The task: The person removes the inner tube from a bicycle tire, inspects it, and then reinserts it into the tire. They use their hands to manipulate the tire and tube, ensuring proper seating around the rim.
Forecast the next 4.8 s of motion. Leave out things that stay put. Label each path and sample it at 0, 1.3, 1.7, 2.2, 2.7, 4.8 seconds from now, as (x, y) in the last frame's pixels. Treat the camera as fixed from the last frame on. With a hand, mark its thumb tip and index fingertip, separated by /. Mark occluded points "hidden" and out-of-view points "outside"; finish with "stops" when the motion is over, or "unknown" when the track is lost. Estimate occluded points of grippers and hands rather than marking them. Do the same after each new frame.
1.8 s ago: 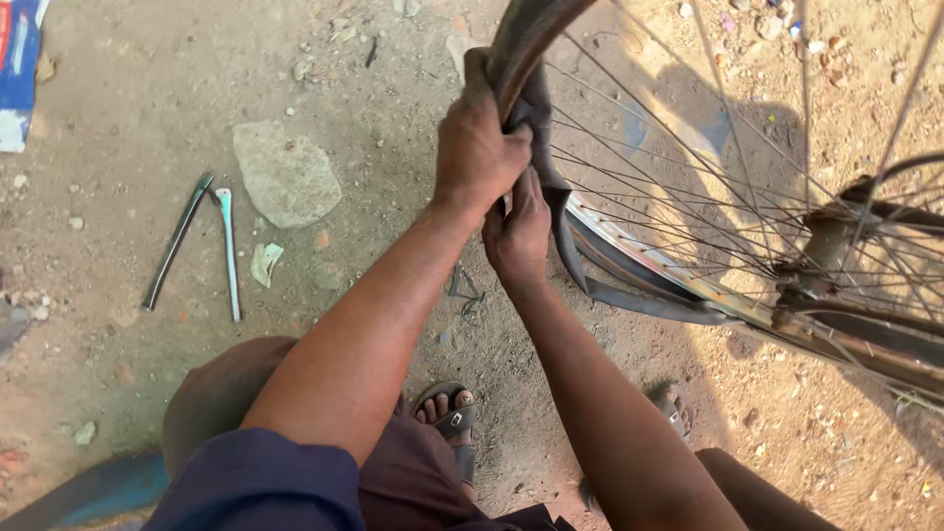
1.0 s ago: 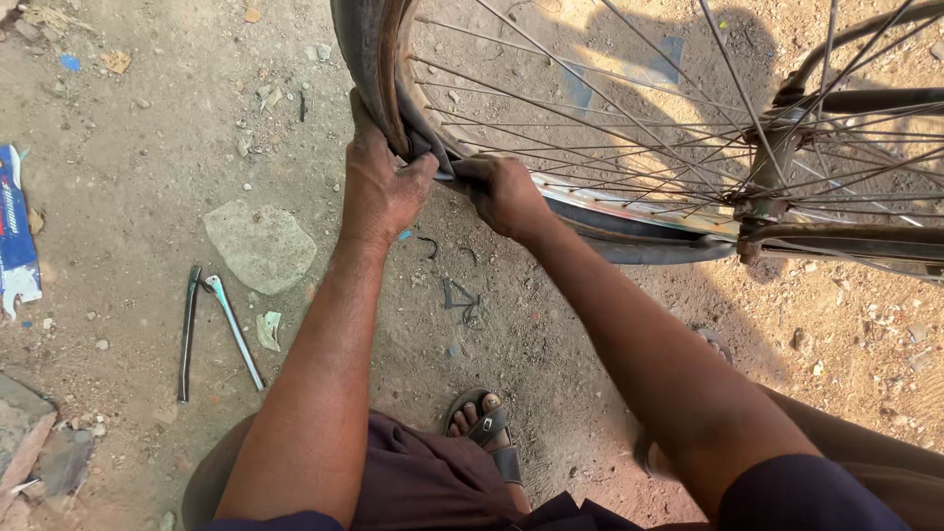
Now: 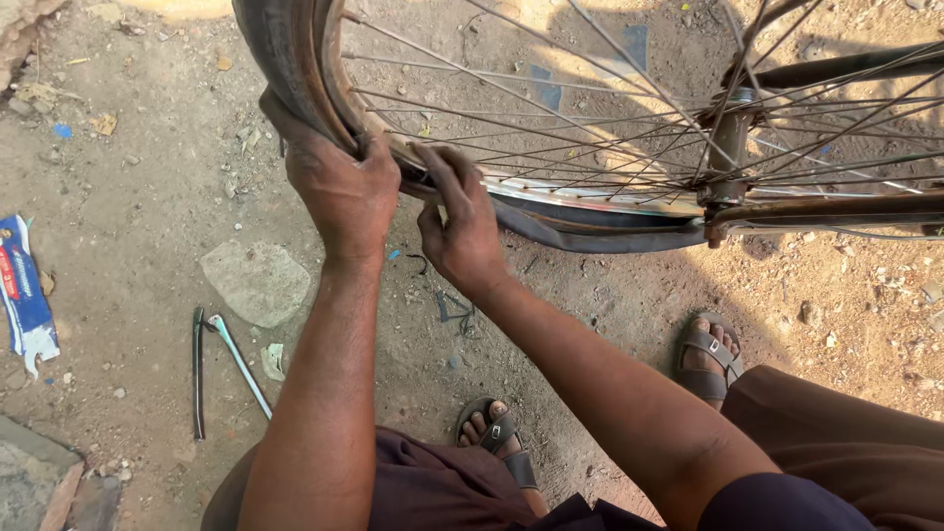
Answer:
spoked bicycle wheel with black tire: (726, 150) (713, 163) (700, 165) (695, 166) (700, 168) (708, 161)
dark rubber inner tube: (538, 232) (558, 247) (552, 251) (563, 249) (567, 250) (578, 231)
left hand: (361, 127)/(273, 88) (265, 128)/(305, 85) (292, 112)/(298, 116) (324, 100)/(305, 84) (337, 81)/(340, 66) (269, 100)/(328, 79)
right hand: (437, 205)/(424, 140) (443, 243)/(376, 175) (447, 248)/(392, 172) (439, 246)/(381, 196) (440, 234)/(381, 203) (450, 212)/(437, 177)

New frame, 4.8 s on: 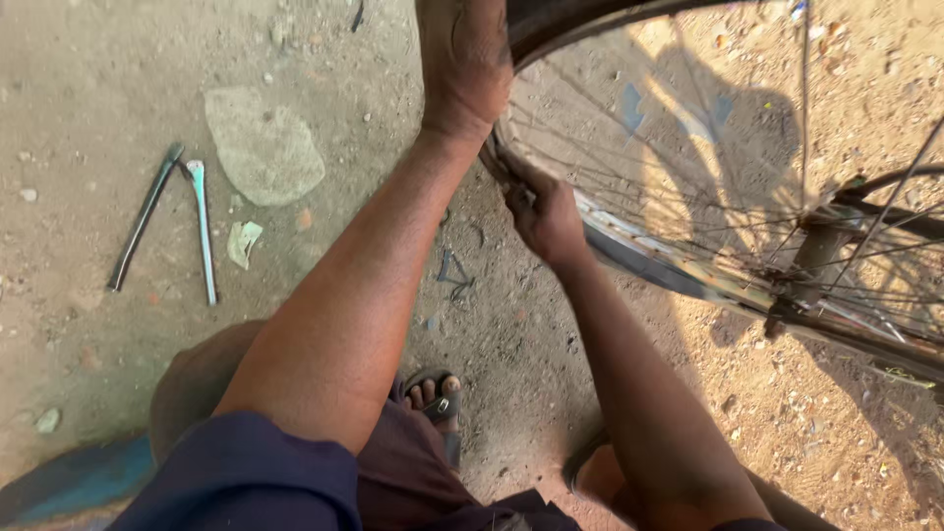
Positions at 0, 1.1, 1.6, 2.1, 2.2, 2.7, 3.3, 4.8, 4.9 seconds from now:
spoked bicycle wheel with black tire: (816, 254) (819, 239) (847, 325) (827, 301) (837, 296) (840, 259) (825, 277) (808, 278) (807, 276)
dark rubber inner tube: (619, 257) (647, 264) (625, 320) (535, 232) (528, 212) (556, 178) (536, 180) (519, 168) (518, 178)
left hand: outside outside outside/(560, 18) outside outside (551, 162)/(488, 84) (523, 143)/(484, 106) (498, 134)/(455, 52) (493, 137)/(455, 56)
right hand: (508, 182)/(511, 142) (751, 310)/(749, 290) (919, 363)/(846, 321) (693, 303)/(647, 298) (579, 274)/(586, 266) (569, 198)/(579, 203) (542, 204)/(552, 203) (532, 207)/(519, 185) (533, 216)/(519, 183)

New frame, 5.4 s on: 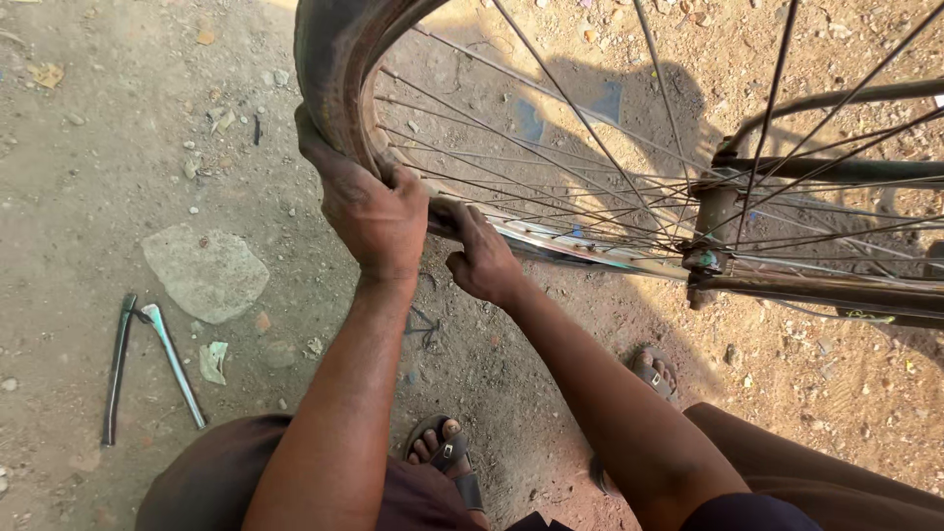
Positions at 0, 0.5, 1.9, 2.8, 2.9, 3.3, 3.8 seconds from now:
spoked bicycle wheel with black tire: (714, 218) (704, 218) (652, 173) (719, 266) (728, 285) (716, 279) (713, 292)
dark rubber inner tube: (438, 214) (418, 193) hidden hidden hidden hidden hidden
left hand: (389, 165)/(297, 111) (394, 149)/(318, 89) outside/(384, 19) outside outside (390, 10)/(394, 44) (422, 37)/outside
right hand: (453, 254)/(430, 199) (423, 226)/(392, 183) (351, 237)/(370, 192) outside outside outside outside

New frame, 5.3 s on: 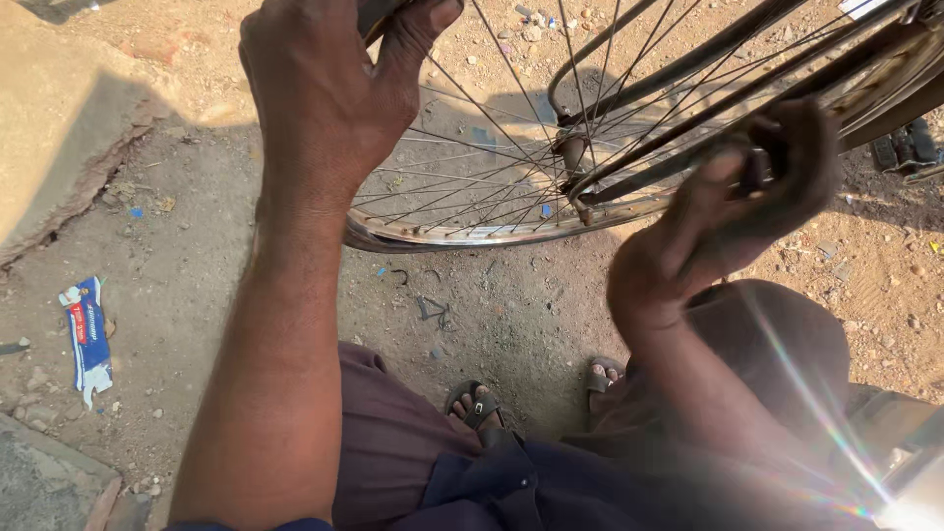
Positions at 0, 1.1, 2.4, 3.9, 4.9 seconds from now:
spoked bicycle wheel with black tire: (575, 159) (565, 158) (556, 173) (572, 151) (579, 140)
left hand: (445, 3)/outside (399, 61)/outside (293, 179)/(265, 120) outside outside
right hand: (660, 140)/(702, 93) (351, 230)/(344, 190) (342, 243)/(307, 199) (328, 116)/(305, 104) (363, 213)/(355, 190)

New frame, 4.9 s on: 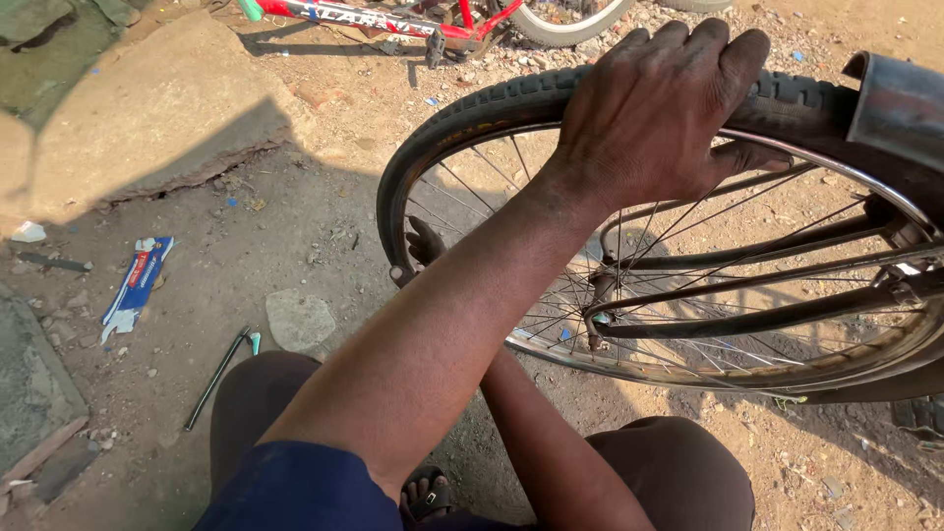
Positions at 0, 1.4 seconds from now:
left hand: (792, 163)/(751, 35) (275, 411)/(254, 416)
right hand: (398, 279)/(401, 258) (471, 390)/(475, 380)

